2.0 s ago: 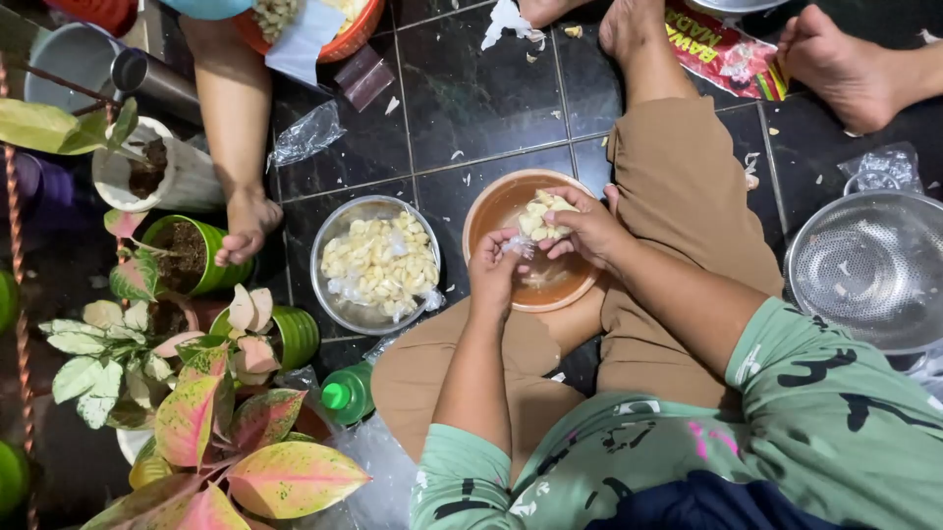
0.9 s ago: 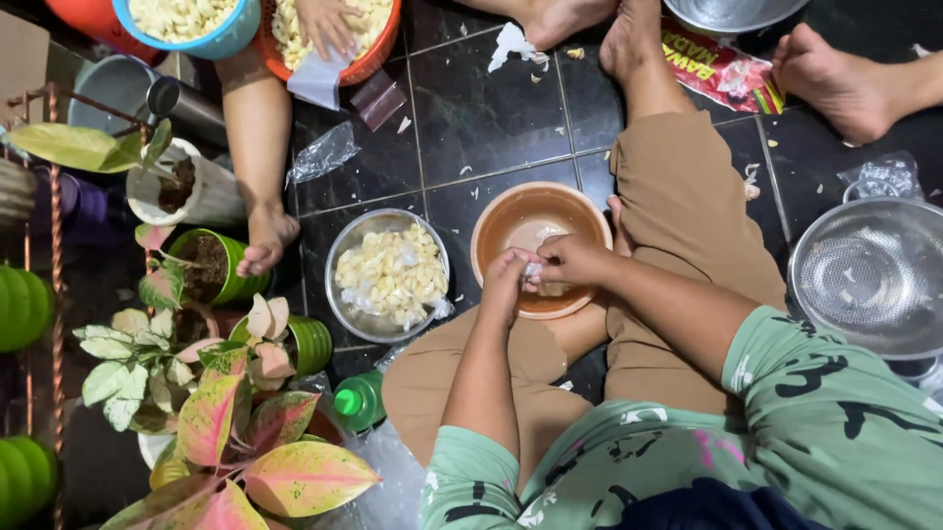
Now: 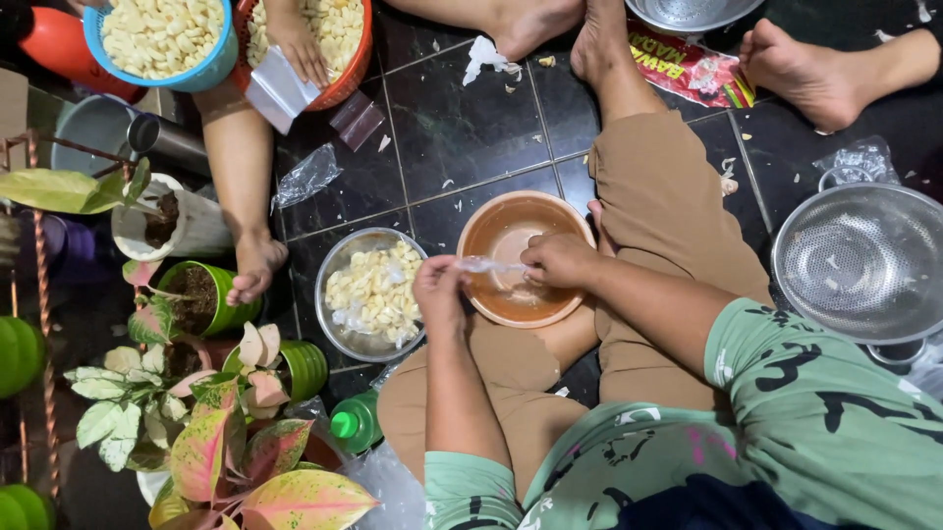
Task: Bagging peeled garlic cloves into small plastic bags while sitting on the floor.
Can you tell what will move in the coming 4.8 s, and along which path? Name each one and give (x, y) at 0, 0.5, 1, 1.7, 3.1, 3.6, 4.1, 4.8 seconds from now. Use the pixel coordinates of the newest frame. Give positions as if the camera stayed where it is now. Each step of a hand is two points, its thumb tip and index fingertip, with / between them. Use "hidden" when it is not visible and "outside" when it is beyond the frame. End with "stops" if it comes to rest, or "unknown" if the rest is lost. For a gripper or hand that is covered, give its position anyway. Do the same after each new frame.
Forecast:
small clear plastic garlic bag: (516, 271) (519, 265) (521, 267) (534, 265) (510, 275) (511, 299) (567, 397) (340, 449)
left hand: (459, 265)/(452, 260) (531, 275)/(519, 256) (528, 272)/(519, 264) (538, 283)/(528, 262) (497, 272)/(496, 270) (479, 296)/(482, 287) (525, 442)/(543, 430) (393, 504)/(348, 464)
right hand: (527, 275)/(537, 269) (513, 241)/(523, 251) (505, 260)/(504, 252) (521, 227)/(520, 232) (519, 254)/(519, 244) (530, 263)/(522, 260) (555, 348)/(528, 343) (628, 284)/(622, 256)

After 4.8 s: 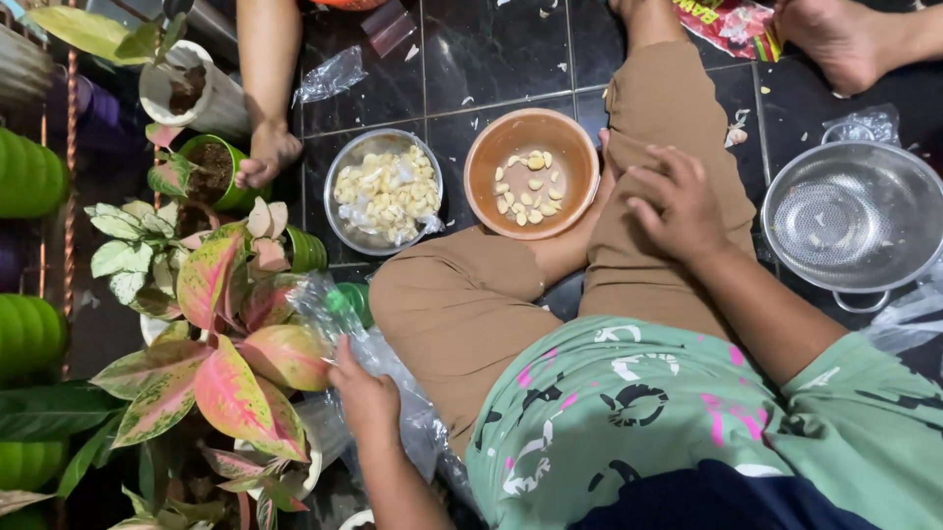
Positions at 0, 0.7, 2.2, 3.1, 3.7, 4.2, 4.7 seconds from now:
small clear plastic garlic bag: (336, 324) (375, 366) hidden hidden hidden hidden hidden
left hand: (377, 382)/(341, 338) (413, 395)/(393, 363) (551, 210)/(550, 166) (545, 208)/(550, 190) (566, 212)/(556, 202) (560, 217)/(566, 199) (531, 184)/(533, 178)
right hand: (634, 202)/(634, 170) (654, 182)/(656, 155) (548, 185)/(541, 155) (556, 186)/(543, 186) (560, 198)/(555, 184) (584, 160)/(586, 142) (550, 220)/(545, 169)

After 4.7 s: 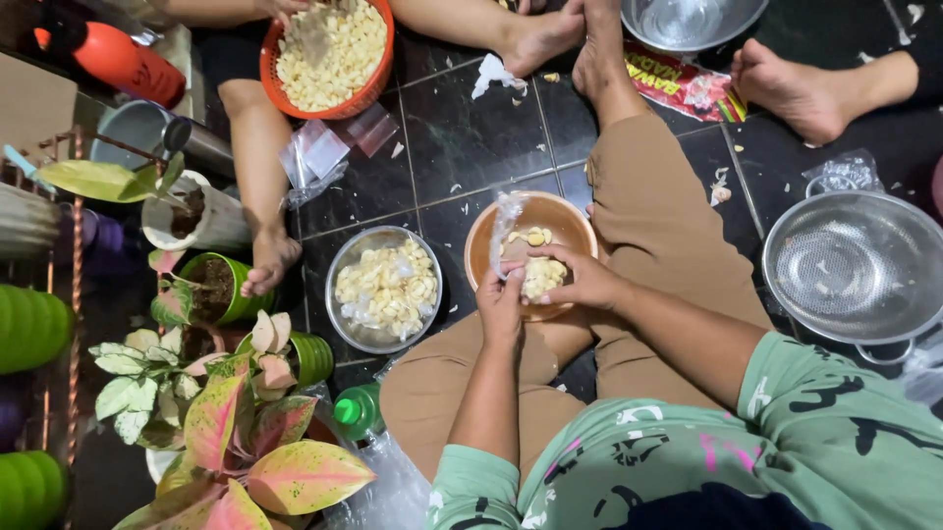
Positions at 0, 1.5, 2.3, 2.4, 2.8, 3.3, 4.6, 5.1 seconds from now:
small clear plastic garlic bag: (536, 274) (557, 246) (538, 275) (537, 275) (542, 257) (546, 260) (376, 456) hidden
left hand: (519, 270)/(519, 262) (521, 270)/(503, 245) (515, 268)/(514, 265) (515, 267)/(512, 266) (506, 274)/(501, 259) (558, 289)/(536, 255) (419, 479)/(407, 453) (406, 468)/(334, 485)
right hand: (543, 304)/(530, 252) (555, 265)/(556, 218) (556, 266)/(560, 264) (556, 262)/(559, 259) (553, 244)/(559, 243) (566, 252)/(567, 256) (580, 222)/(581, 225) (579, 225)/(582, 228)

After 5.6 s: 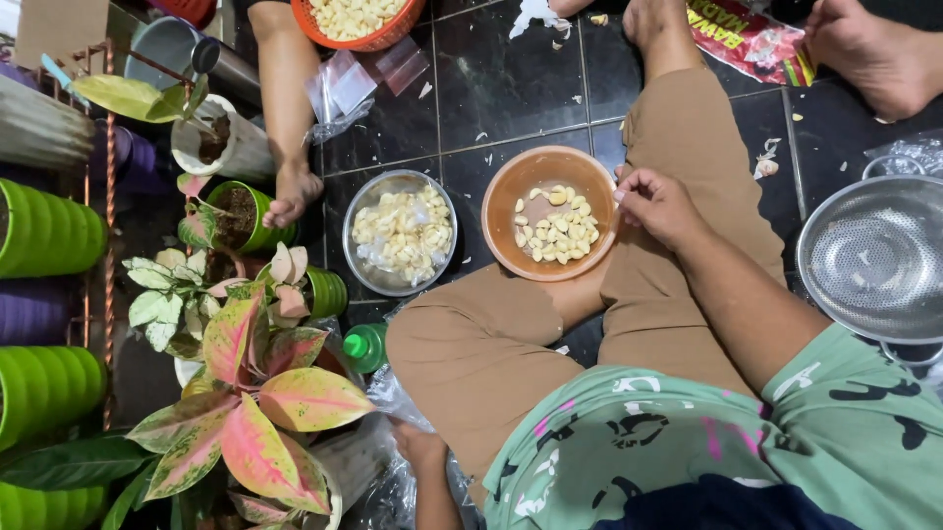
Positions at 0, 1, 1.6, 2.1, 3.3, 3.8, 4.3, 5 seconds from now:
large bunch of empty clear plastic bags: (386, 420) (394, 407) (395, 415) (366, 420) outside (450, 57) (441, 83) (441, 83)
left hand: (447, 422)/(394, 420) (406, 392)/(391, 394) (419, 365)/(395, 363) (370, 365)/(337, 360) outside (457, 99)/(408, 31) (403, 377)/(390, 357) (453, 417)/(405, 391)

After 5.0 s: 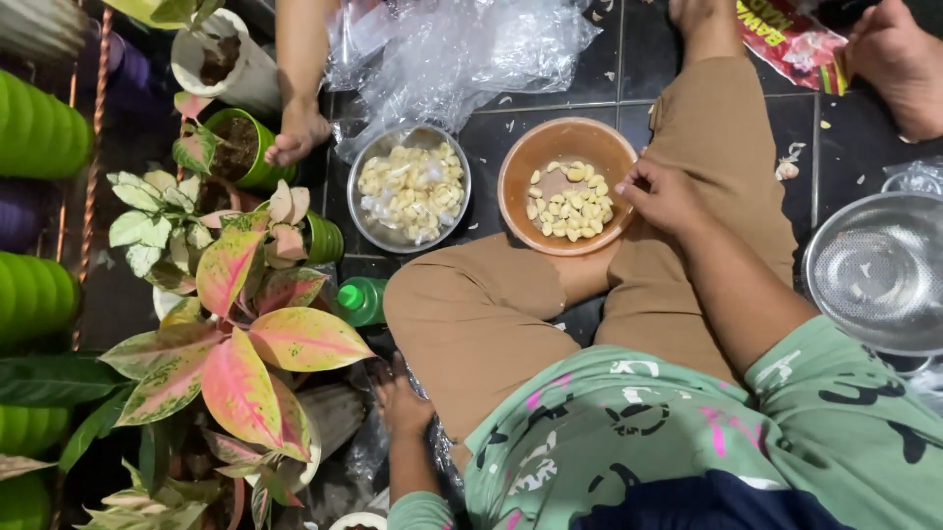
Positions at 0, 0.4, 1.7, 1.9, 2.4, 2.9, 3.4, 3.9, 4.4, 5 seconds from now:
large bunch of empty clear plastic bags: (449, 52) (449, 52) (449, 52) (449, 52) (449, 52) (449, 52) (449, 52) (449, 52) (483, 39) (484, 34)
small bunch of empty clear plastic bags: (377, 430) (385, 404) (365, 26) (387, 15) (388, 44) (388, 44) (388, 44) (388, 44) (402, 24) hidden
small clear plastic garlic bag: hidden hidden hidden hidden hidden (436, 184) (431, 185) (599, 212) stops
left hand: (441, 391)/(395, 359) (424, 389)/(416, 377) (447, 16)/(448, 9) (458, 12)/outside (436, 170)/(434, 145) (448, 188)/(429, 165) (427, 187)/(427, 178) (604, 199)/(612, 187) (438, 53)/(399, 12) (453, 57)/(457, 11)
right hand: (624, 192)/(628, 191) (617, 196)/(622, 195) (620, 194)/(623, 193) (622, 192)/(625, 195) (615, 185)/(617, 189) (621, 185)/(622, 185) (617, 186)/(623, 184) (606, 223)/(598, 205) (604, 214)/(596, 206) (604, 208)/(593, 201)

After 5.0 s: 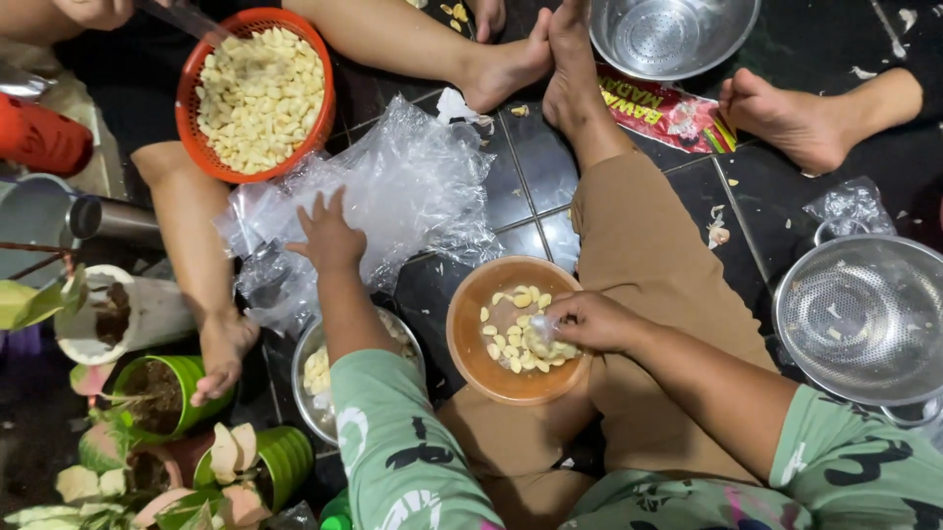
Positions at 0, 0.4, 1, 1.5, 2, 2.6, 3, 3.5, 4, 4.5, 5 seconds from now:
large bunch of empty clear plastic bags: (376, 199) (377, 232) stops
small clear plastic garlic bag: (547, 339) (548, 347) (547, 370) (559, 362) (541, 355) (534, 338) (544, 349) (608, 282) (550, 346) (545, 353) (556, 379)
left hand: (352, 233)/(342, 190) (523, 399)/(513, 365) (541, 371)/(533, 357) (548, 367)/(546, 361) (530, 349)/(529, 347) (485, 348)/(482, 352) (531, 344)/(525, 337) (413, 345)/(401, 340) (547, 351)/(540, 326) (525, 347)/(529, 342) (497, 349)/(496, 328)
right hand: (557, 335)/(543, 330) (558, 338)/(548, 329) (556, 387)/(549, 362) (560, 330)/(562, 340) (562, 307)/(546, 298) (543, 339)/(543, 326) (542, 351)/(546, 340) (600, 299)/(615, 274) (557, 375)/(544, 324) (557, 344)/(558, 338) (551, 356)/(551, 344)

